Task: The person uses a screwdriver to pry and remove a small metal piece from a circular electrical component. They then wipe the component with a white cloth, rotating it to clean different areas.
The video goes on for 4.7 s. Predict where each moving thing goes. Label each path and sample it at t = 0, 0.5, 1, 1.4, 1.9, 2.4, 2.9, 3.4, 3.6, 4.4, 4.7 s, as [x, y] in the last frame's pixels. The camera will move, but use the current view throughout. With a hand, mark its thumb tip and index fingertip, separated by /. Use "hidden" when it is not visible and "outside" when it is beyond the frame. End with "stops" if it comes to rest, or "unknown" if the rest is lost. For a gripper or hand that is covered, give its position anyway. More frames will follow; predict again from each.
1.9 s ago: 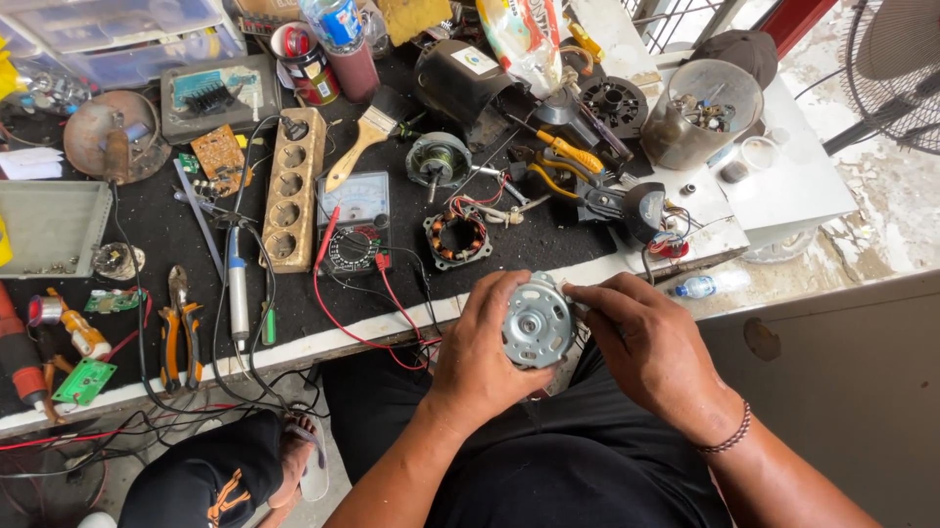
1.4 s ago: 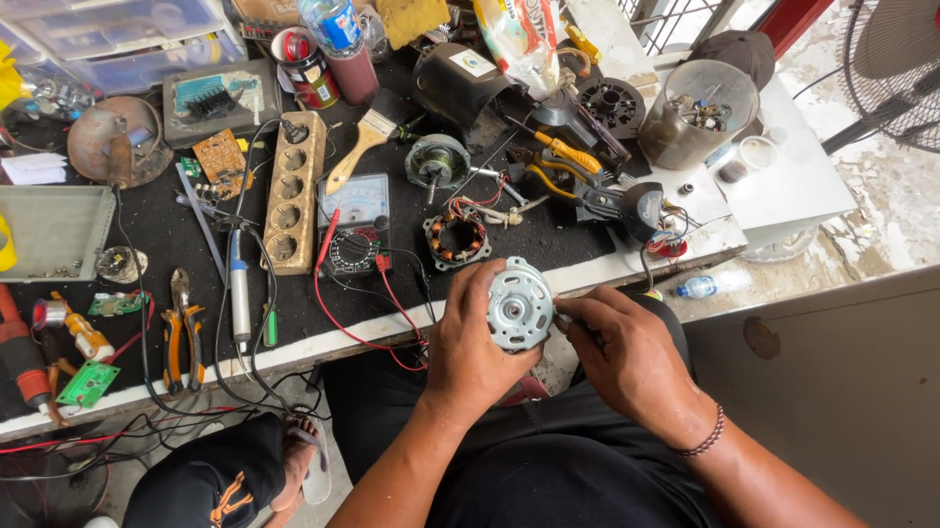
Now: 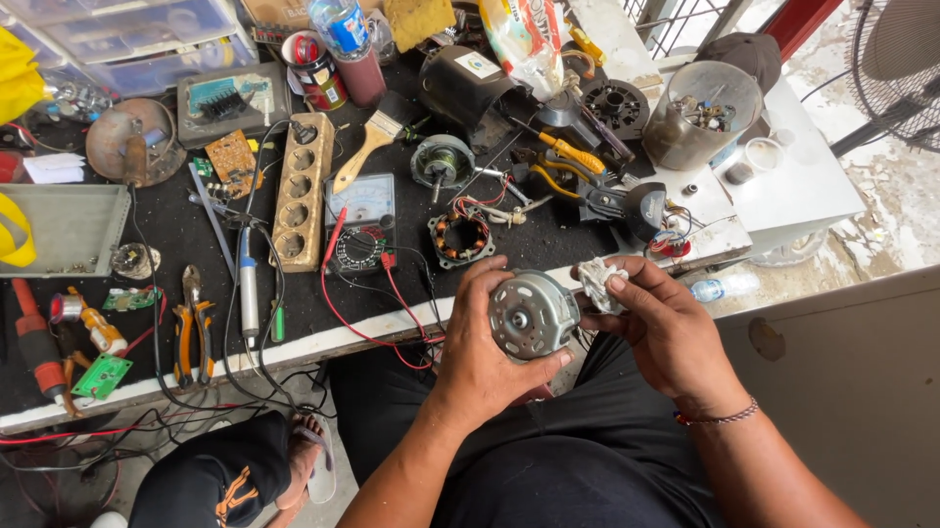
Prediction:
round silver metal motor cover: [532, 314] [518, 307] [523, 306] [522, 309] [556, 332] [526, 314] [520, 321] [531, 323] [533, 319] [510, 296] [518, 307]
small crumpled white cloth: [599, 283] [602, 296] [584, 308] [573, 310] [631, 239] [603, 297] [552, 318] [616, 277] [572, 304] [605, 275] [555, 297]
left hand: [565, 359]/[512, 273] [550, 346]/[500, 251] [544, 336]/[513, 262] [540, 339]/[517, 262] [579, 369]/[547, 282] [555, 352]/[514, 268] [545, 358]/[511, 275] [560, 364]/[487, 245] [555, 357]/[509, 255] [538, 332]/[491, 250] [541, 330]/[501, 258]
right hand: [613, 279]/[602, 269] [617, 298]/[604, 284] [580, 315]/[570, 300] [577, 312]/[564, 300] [628, 242]/[632, 229] [606, 317]/[607, 282] [568, 331]/[559, 317] [619, 290]/[622, 265] [579, 312]/[574, 295] [606, 293]/[599, 280] [565, 305]/[563, 291]

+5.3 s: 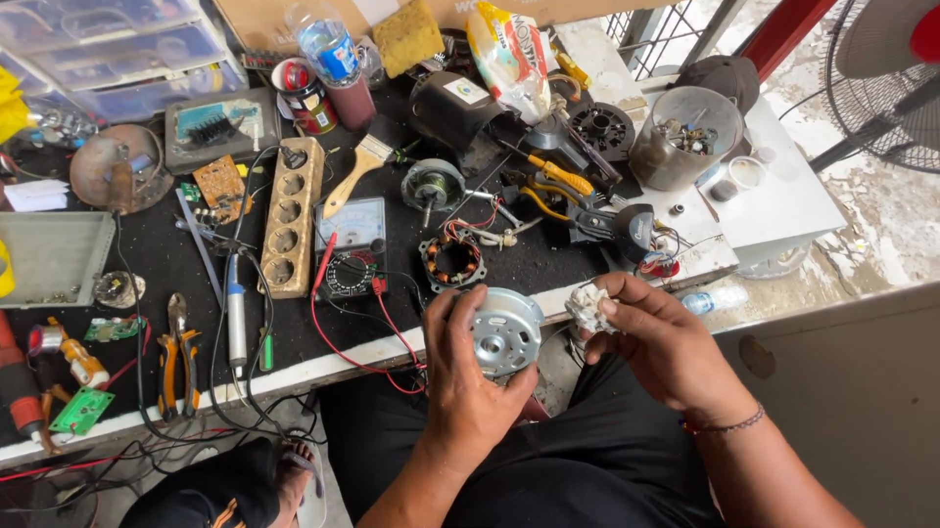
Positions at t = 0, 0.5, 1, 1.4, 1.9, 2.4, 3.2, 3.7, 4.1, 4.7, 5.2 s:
round silver metal motor cover: [504, 333] [510, 339] [536, 349] [532, 352] [539, 372] [510, 369] [536, 377] [526, 372] [525, 349] [542, 365] [528, 349]
small crumpled white cloth: [589, 308] [559, 379] [537, 361] [553, 350] [596, 349] [577, 342] [550, 330] [557, 313] [563, 298] [537, 327] [585, 292]
left hand: [528, 352]/[481, 293] [529, 368]/[482, 286] [544, 384]/[509, 292] [541, 388]/[518, 288] [577, 428]/[502, 323] [560, 406]/[496, 307] [551, 403]/[540, 307] [547, 392]/[533, 308] [561, 399]/[529, 283] [570, 420]/[536, 308] [552, 414]/[520, 289]
right hand: [606, 312]/[590, 309] [565, 366]/[557, 372] [557, 360]/[543, 351] [566, 351]/[552, 347] [607, 347]/[587, 343] [595, 337]/[560, 321] [557, 336]/[548, 325] [547, 369]/[524, 361] [578, 307]/[567, 280] [563, 338]/[543, 328] [600, 307]/[584, 289]

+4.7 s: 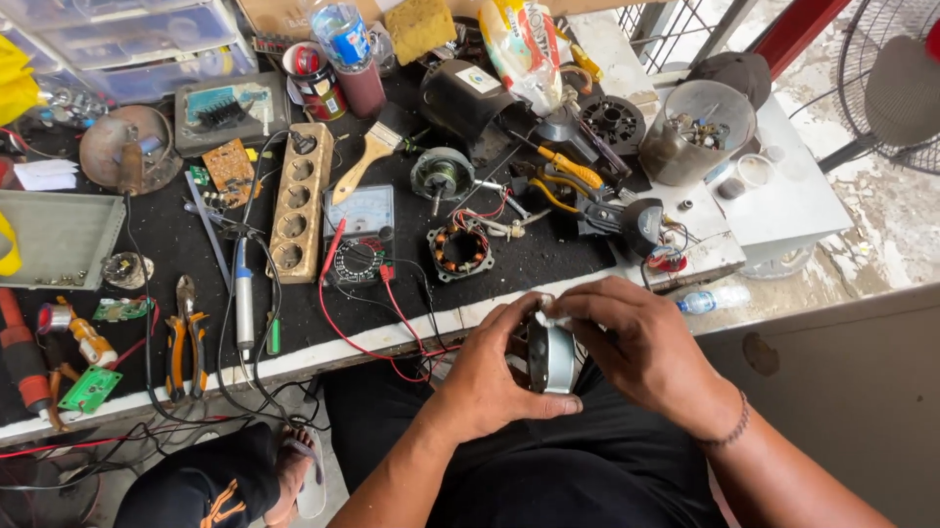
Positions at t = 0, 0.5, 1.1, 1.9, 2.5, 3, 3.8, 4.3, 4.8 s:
round silver metal motor cover: [549, 353] [536, 338] [543, 354] [517, 329] [515, 330] [522, 338] [526, 346] [530, 378] [519, 365]
small crumpled white cloth: [546, 315] [594, 282] [553, 310] [577, 302] [574, 319] [557, 309] [558, 338] [590, 315] [625, 289]
left hand: [576, 408]/[544, 297] [559, 402]/[528, 279] [559, 410]/[548, 294] [518, 384]/[509, 275] [517, 376]/[508, 276] [526, 388]/[516, 282] [543, 400]/[524, 287] [505, 386]/[562, 357] [479, 334]/[563, 361]
right hand: [572, 326]/[552, 316] [609, 297]/[593, 279] [573, 321]/[557, 309] [596, 315]/[574, 300] [591, 321]/[576, 313] [575, 325]/[555, 315] [567, 342]/[551, 333] [572, 371]/[541, 371] [622, 306]/[614, 298]

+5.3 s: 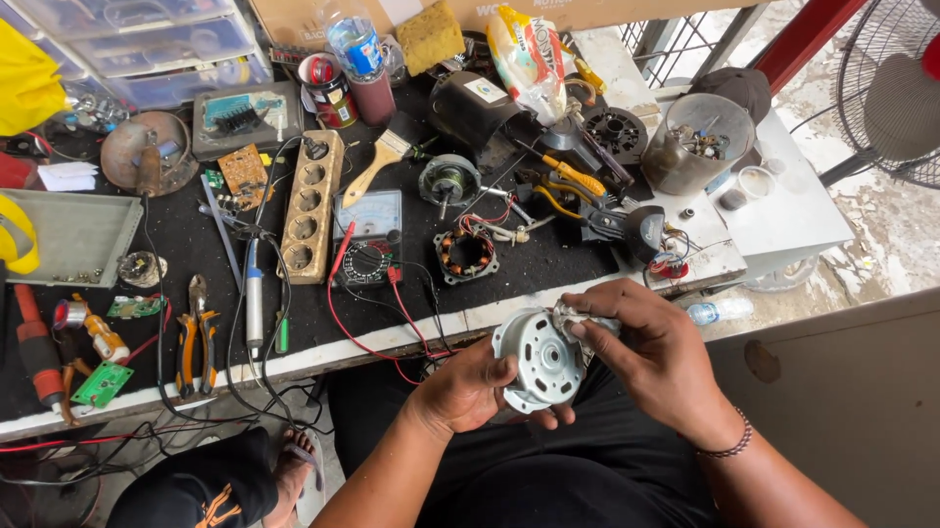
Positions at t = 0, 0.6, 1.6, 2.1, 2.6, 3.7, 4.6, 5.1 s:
round silver metal motor cover: [538, 359] [535, 346] [534, 338] [529, 324] [532, 327] [520, 330] [534, 328] [535, 333]
small crumpled white cloth: [577, 321] [560, 314] [545, 302] [563, 308] [558, 311] [533, 316] [561, 311] [585, 295]
left hand: [510, 367]/[567, 355] [514, 331]/[563, 353] [494, 294]/[569, 339] [498, 292]/[547, 286] [562, 366]/[540, 273] [542, 370]/[537, 282] [554, 371]/[538, 272] [549, 376]/[525, 257]
right hand: [577, 326]/[566, 302] [567, 323]/[559, 308] [556, 309]/[546, 290] [567, 312]/[558, 297] [571, 321]/[559, 304] [537, 327]/[531, 316] [561, 315]/[563, 312] [583, 300]/[582, 289]

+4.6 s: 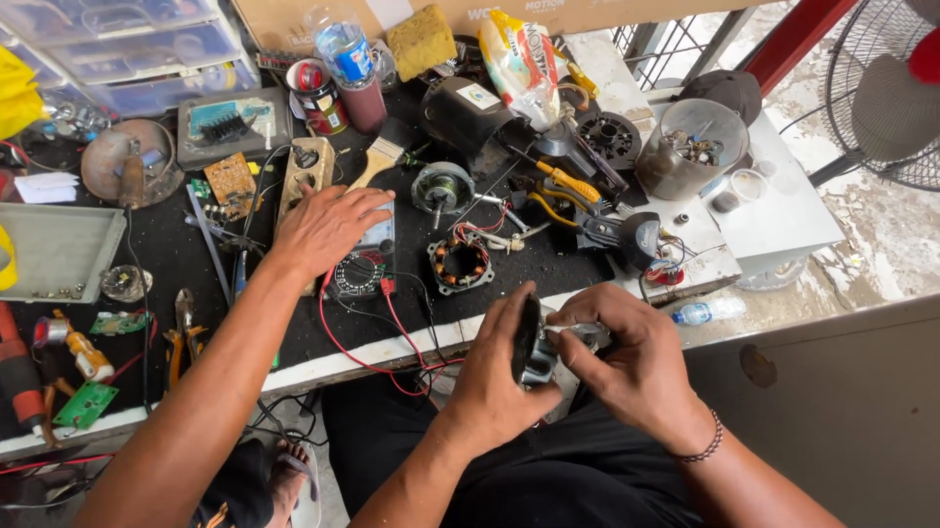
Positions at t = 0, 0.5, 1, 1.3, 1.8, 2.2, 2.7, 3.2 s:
round silver metal motor cover: [530, 343] [532, 351] [511, 341] [505, 334] [516, 331] stops
small crumpled white cloth: [558, 329] [582, 311] [593, 287] [586, 307] [558, 327] [541, 327] [533, 328] [533, 326]
left hand: [551, 388]/[534, 286] [547, 394]/[521, 273] [533, 384]/[508, 280] [538, 388]/[496, 275] [565, 371]/[510, 288] [563, 366]/[510, 285] [554, 358]/[507, 285] [556, 362]/[499, 274]
right hand: [558, 332]/[560, 329] [580, 316]/[579, 305] [595, 286]/[588, 263] [597, 307]/[583, 289] [555, 339]/[557, 311] [542, 354]/[550, 341] [546, 348]/[542, 330] [546, 347]/[534, 332]

